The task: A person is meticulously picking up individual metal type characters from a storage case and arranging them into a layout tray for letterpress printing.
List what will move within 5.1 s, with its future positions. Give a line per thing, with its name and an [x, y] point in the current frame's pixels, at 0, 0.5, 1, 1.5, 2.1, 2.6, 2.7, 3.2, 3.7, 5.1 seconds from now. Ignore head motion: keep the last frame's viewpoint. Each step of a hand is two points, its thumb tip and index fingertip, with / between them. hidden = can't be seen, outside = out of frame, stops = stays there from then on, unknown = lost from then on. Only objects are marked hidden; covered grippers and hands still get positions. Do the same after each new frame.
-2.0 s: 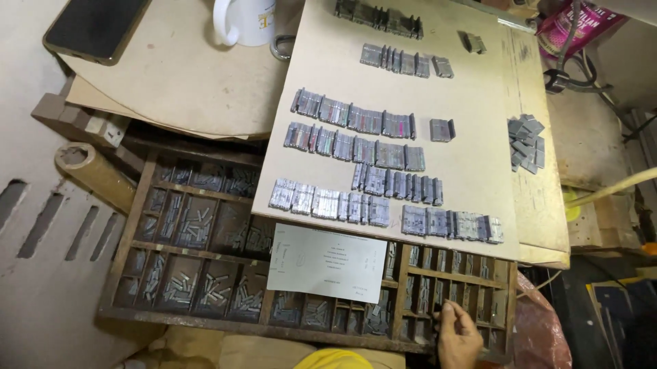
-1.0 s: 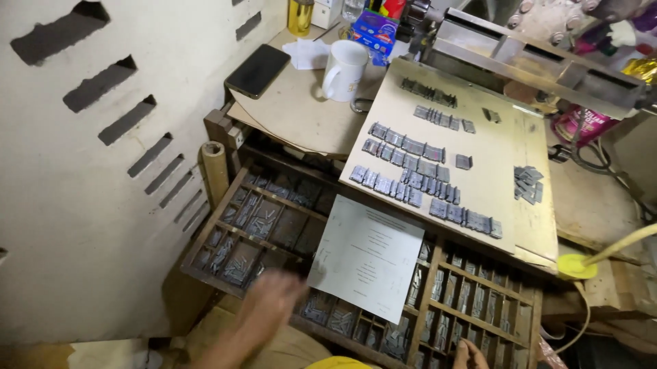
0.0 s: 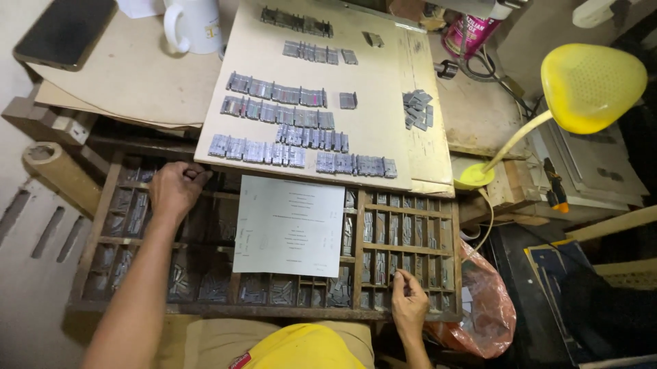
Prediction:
small bunch of metal type: hidden [313, 281] [327, 299] [331, 308] hidden hidden hidden hidden [392, 305] [340, 302]
thin metal type piece: hidden hidden hidden hidden hidden hidden hidden [422, 292] [408, 305] [373, 286]
left hand: [210, 174]/[200, 174] [305, 284]/[305, 282] [322, 307]/[324, 292] [326, 315]/[330, 300] [309, 315]/[314, 298] [316, 315]/[324, 294] [318, 312]/[325, 293] [348, 309]/[356, 291] [384, 318]/[394, 303] [338, 309]/[340, 296]
right hand: [399, 276]/[398, 270] [373, 282]/[370, 274] [337, 308]/[331, 298] [337, 308]/[328, 309] [401, 296]/[399, 289] [434, 277]/[424, 269] [439, 277]/[427, 271] [425, 297]/[422, 284] [420, 308]/[418, 294] [379, 286]/[374, 284]

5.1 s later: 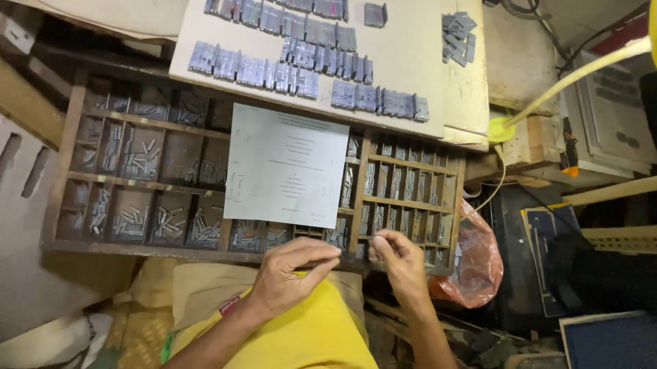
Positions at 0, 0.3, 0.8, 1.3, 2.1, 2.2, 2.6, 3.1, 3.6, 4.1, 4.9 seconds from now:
small bunch of metal type: [339, 257] [339, 263] [339, 263] [340, 262] [347, 271] [348, 271] [349, 267] [348, 266] [345, 271] [394, 252] [401, 252]
thin metal type piece: [371, 240] [366, 262] [360, 263] [358, 262] hidden hidden hidden hidden hidden hidden hidden
left hand: [336, 263]/[340, 251] [339, 268]/[340, 241] [339, 270]/[338, 241] [341, 270]/[338, 242] [347, 277]/[347, 253] [347, 276]/[349, 254] [345, 272]/[347, 246] [347, 270]/[347, 243] [345, 275]/[352, 251] [390, 258]/[403, 230] [401, 256]/[410, 230]
right hand: [377, 240]/[371, 238] [376, 264]/[369, 259] [371, 264]/[363, 259] [369, 264]/[362, 258] [356, 260]/[346, 264] [352, 261]/[343, 266] [354, 263]/[346, 272] [355, 265]/[348, 281] [350, 271]/[342, 277] [401, 268]/[397, 252] [407, 262]/[401, 253]

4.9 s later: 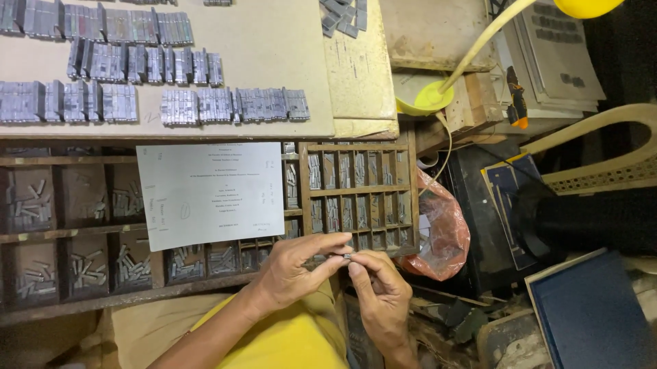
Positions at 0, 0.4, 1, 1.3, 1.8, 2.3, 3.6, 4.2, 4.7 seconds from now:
small bunch of metal type: [346, 257] [342, 265] [324, 260] [337, 265] [332, 271] [324, 265] [320, 268] [316, 273] [315, 277]
left hand: [346, 263]/[349, 234] [338, 271]/[341, 244] [318, 272]/[324, 258] [331, 277]/[338, 258] [330, 284]/[336, 261] [321, 276]/[327, 254] [317, 278]/[319, 258] [313, 282]/[314, 263] [314, 286]/[315, 266]
right hand: [355, 266]/[348, 257] [345, 270]/[343, 260] [386, 203]/[386, 196] [344, 268]/[340, 263] [347, 269]/[339, 262] [387, 222]/[378, 202] [363, 264]/[360, 258] [329, 276]/[324, 270] [331, 287]/[330, 268]

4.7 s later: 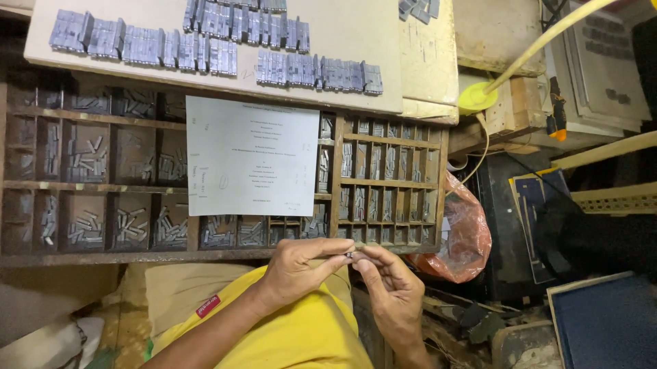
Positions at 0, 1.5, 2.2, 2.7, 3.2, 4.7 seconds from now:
small bunch of metal type: [349, 254] [323, 248] [320, 251] [322, 247] [324, 244] [331, 252]
thin metal type piece: hidden hidden hidden [380, 206] [364, 238] hidden
left hand: [347, 262]/[350, 242] [320, 258]/[324, 243] [322, 258]/[324, 236] [311, 259]/[321, 245] [320, 255]/[325, 239] [321, 261]/[327, 249]
right hand: [363, 265]/[363, 247] [395, 236]/[393, 229] [375, 215]/[377, 198] [384, 213]/[385, 217] [371, 243]/[368, 231] [341, 251]/[337, 246]

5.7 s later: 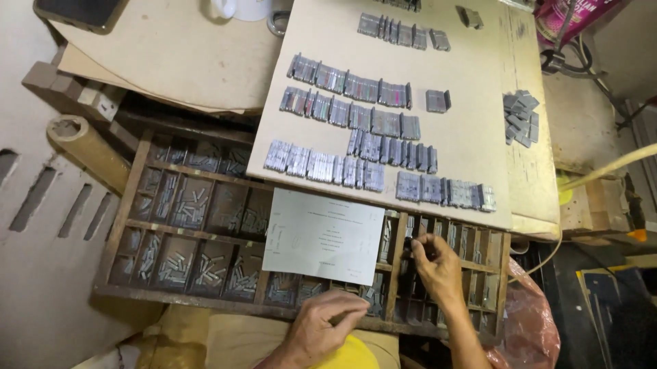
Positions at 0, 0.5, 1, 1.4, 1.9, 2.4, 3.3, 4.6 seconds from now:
small bunch of metal type: hidden hidden hidden [366, 301] [367, 314] [367, 318] [368, 319] [372, 328]
thin metal type piece: hidden [402, 261] [378, 305] [389, 305] [390, 310] [390, 318] [386, 319] hidden
left hand: [361, 313]/[369, 301] [325, 307]/[328, 295] [353, 310]/[357, 294] [368, 308]/[368, 288] [370, 322]/[368, 293] [370, 327]/[367, 295] [369, 327]/[366, 295] [373, 334]/[374, 305]
right hand: [417, 245]/[415, 247] [409, 268]/[407, 262] [388, 308]/[383, 301] [401, 308]/[395, 300] [403, 315]/[396, 308] [403, 324]/[396, 315] [398, 325]/[391, 317] [381, 335]/[378, 326]

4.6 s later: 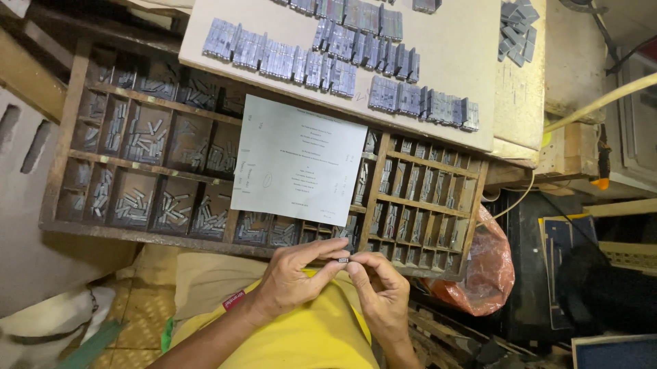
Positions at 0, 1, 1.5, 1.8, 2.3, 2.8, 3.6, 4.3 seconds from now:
left hand: [343, 266]/[345, 239] [342, 268]/[345, 243] [342, 268]/[345, 243] [343, 270]/[353, 258] [347, 266]/[355, 251] [345, 266]/[351, 243] [340, 272]/[350, 262] [335, 271]/[343, 256]
right hand: [352, 267]/[348, 260] [349, 268]/[345, 264] [351, 268]/[347, 262] [385, 238]/[381, 237] [387, 235]/[385, 231] [386, 235]/[384, 232] [444, 255]/[443, 249] [450, 234]/[445, 229]

